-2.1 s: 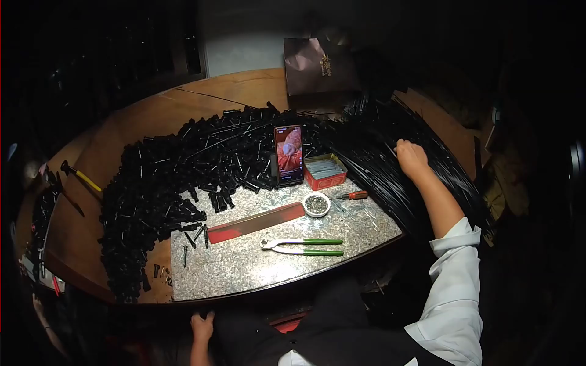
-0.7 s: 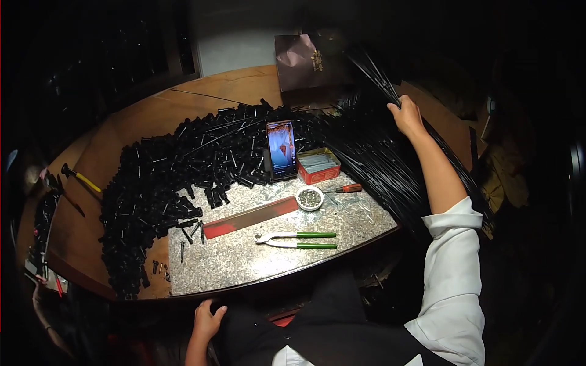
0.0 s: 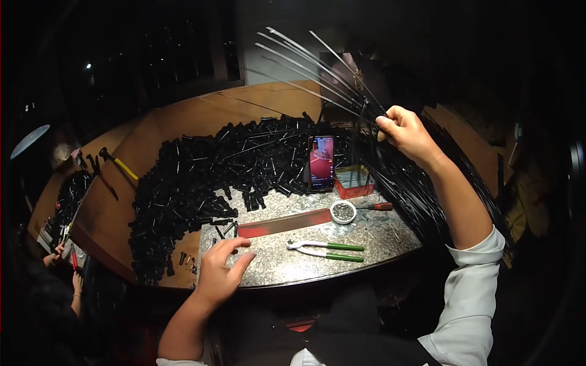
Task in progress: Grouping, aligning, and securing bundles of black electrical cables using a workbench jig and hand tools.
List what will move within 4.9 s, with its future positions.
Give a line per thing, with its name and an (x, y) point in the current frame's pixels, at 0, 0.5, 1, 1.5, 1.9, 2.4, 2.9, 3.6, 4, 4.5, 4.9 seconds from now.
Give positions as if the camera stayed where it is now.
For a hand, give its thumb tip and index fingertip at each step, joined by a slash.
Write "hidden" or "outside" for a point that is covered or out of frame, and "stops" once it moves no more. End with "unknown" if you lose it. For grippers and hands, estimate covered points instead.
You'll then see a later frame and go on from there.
bundle of black ribs: (366, 108) (275, 175) (252, 227) (277, 228) (286, 217) (269, 272) (278, 263) (283, 264) (277, 253) (280, 263) (279, 263)
single black rib: hidden hidden hidden hidden hidden hidden hidden (303, 246) (413, 120) (410, 134) (367, 184)
left hand: (248, 256)/(246, 244) (291, 214)/(238, 170) (221, 186)/(217, 182) (251, 185)/(250, 178) (268, 178)/(269, 172) (268, 286)/(289, 268) (294, 296)/(290, 262) (298, 293)/(288, 258) stops
right hand: (376, 117)/(382, 125) (298, 189)/(302, 181) (299, 274)/(291, 260) (318, 270)/(312, 271) (322, 265)/(312, 265) (298, 301)/(297, 303) (314, 303)/(313, 293) (330, 268)/(325, 265) (418, 152)/(409, 155) (433, 150)/(422, 150) (373, 177)/(363, 182)

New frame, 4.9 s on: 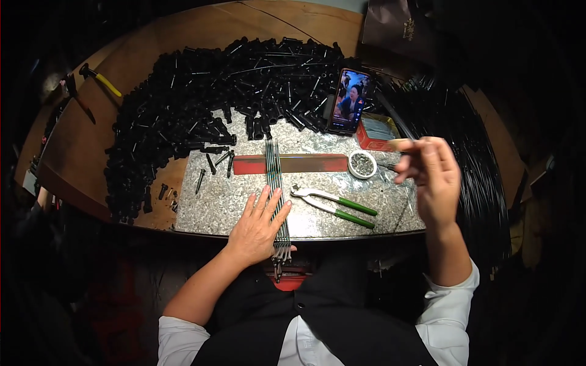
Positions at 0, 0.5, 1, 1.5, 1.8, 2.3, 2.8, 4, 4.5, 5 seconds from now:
bundle of black ribs: (278, 210) (280, 207) stops
single black rib: (414, 147) (328, 194) (325, 186) (279, 239) hidden hidden hidden hidden hidden hidden
green-handled pliers: (334, 205) (334, 205) (334, 205) (334, 205) (333, 202) (371, 197) (386, 194) stops
right hand: (431, 144)/(416, 144) (333, 192)/(326, 196) (319, 204)/(312, 203) (298, 245)/(293, 235) (330, 216)/(331, 199) (373, 195)/(379, 187) (388, 132)/(385, 134) (355, 136)/(350, 129) (314, 153)/(307, 146) (311, 152)/(308, 147)

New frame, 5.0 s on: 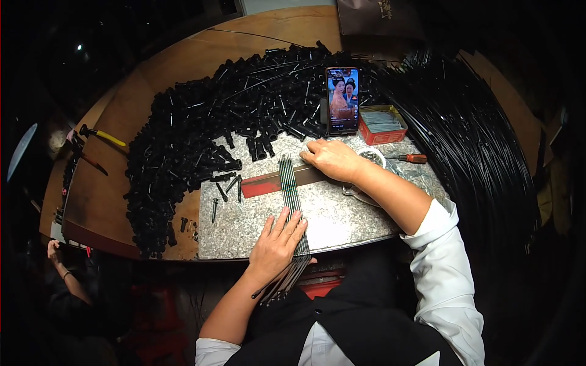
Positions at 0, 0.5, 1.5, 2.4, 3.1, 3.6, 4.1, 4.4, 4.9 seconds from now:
right hand: (314, 161)/(311, 156) (317, 156)/(317, 153) (363, 123)/(363, 121) (378, 119)/(377, 115) (317, 154)/(315, 152) (317, 155)/(309, 150) (317, 156)/(316, 152) (315, 156)/(313, 153) (314, 156)/(311, 152)

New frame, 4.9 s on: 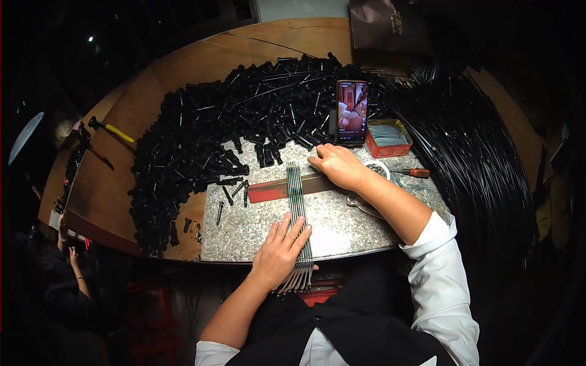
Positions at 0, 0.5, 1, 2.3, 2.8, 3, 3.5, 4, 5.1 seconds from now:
bundle of black ribs: (299, 225) (300, 225) (299, 225) (299, 225) (301, 226) (301, 225) (299, 223) (291, 239) (287, 241)
right hand: (321, 165)/(318, 162) (318, 165)/(314, 161) (316, 166)/(314, 162) (322, 161)/(308, 153) (396, 134)/(394, 136) (395, 134)/(394, 135) (397, 126)/(393, 124) (362, 225)/(346, 214) (359, 253)/(334, 249)

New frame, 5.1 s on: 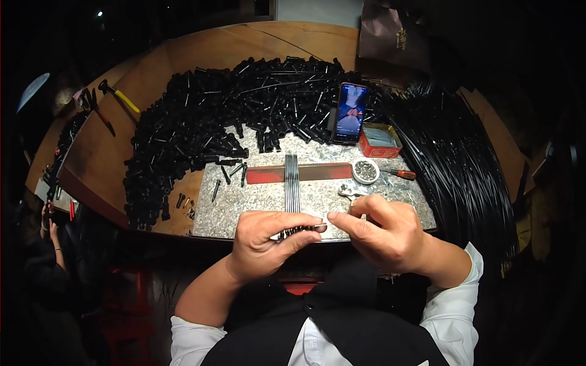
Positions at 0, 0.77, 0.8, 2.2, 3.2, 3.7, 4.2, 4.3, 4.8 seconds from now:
left hand: (316, 234)/(317, 223) (316, 233)/(316, 221) (317, 233)/(316, 221) (316, 235)/(316, 222) (324, 239)/(323, 224) (324, 253)/(320, 221) (322, 256)/(318, 218) (322, 257)/(318, 218) (308, 244)/(308, 219)
right hand: (355, 224)/(336, 213) (350, 226)/(334, 214) (349, 227)/(334, 214) (354, 229)/(339, 216) (358, 220)/(346, 211) (349, 228)/(334, 213) (347, 229)/(330, 212) (345, 231)/(326, 213) (347, 232)/(325, 217)

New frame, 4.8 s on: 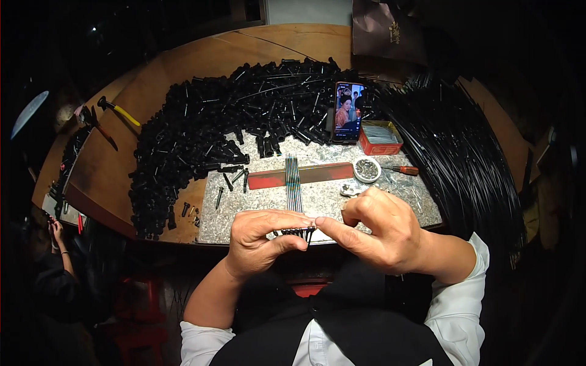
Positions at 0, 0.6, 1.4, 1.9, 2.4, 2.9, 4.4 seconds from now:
bundle of black ribs: (294, 206) (295, 205) (300, 214) (321, 177) (296, 219) (329, 206) (331, 242)
left hand: (306, 248)/(306, 223) (308, 259)/(311, 221) (307, 265)/(311, 232) (319, 229)/(322, 205) (252, 191)/(257, 191) (287, 237)/(301, 235) (335, 247)/(338, 207)
right hand: (345, 234)/(319, 221) (344, 235)/(318, 219) (309, 231)/(309, 218) outside (301, 257)/(287, 252) (343, 183)/(326, 195) (315, 265)/(297, 250)

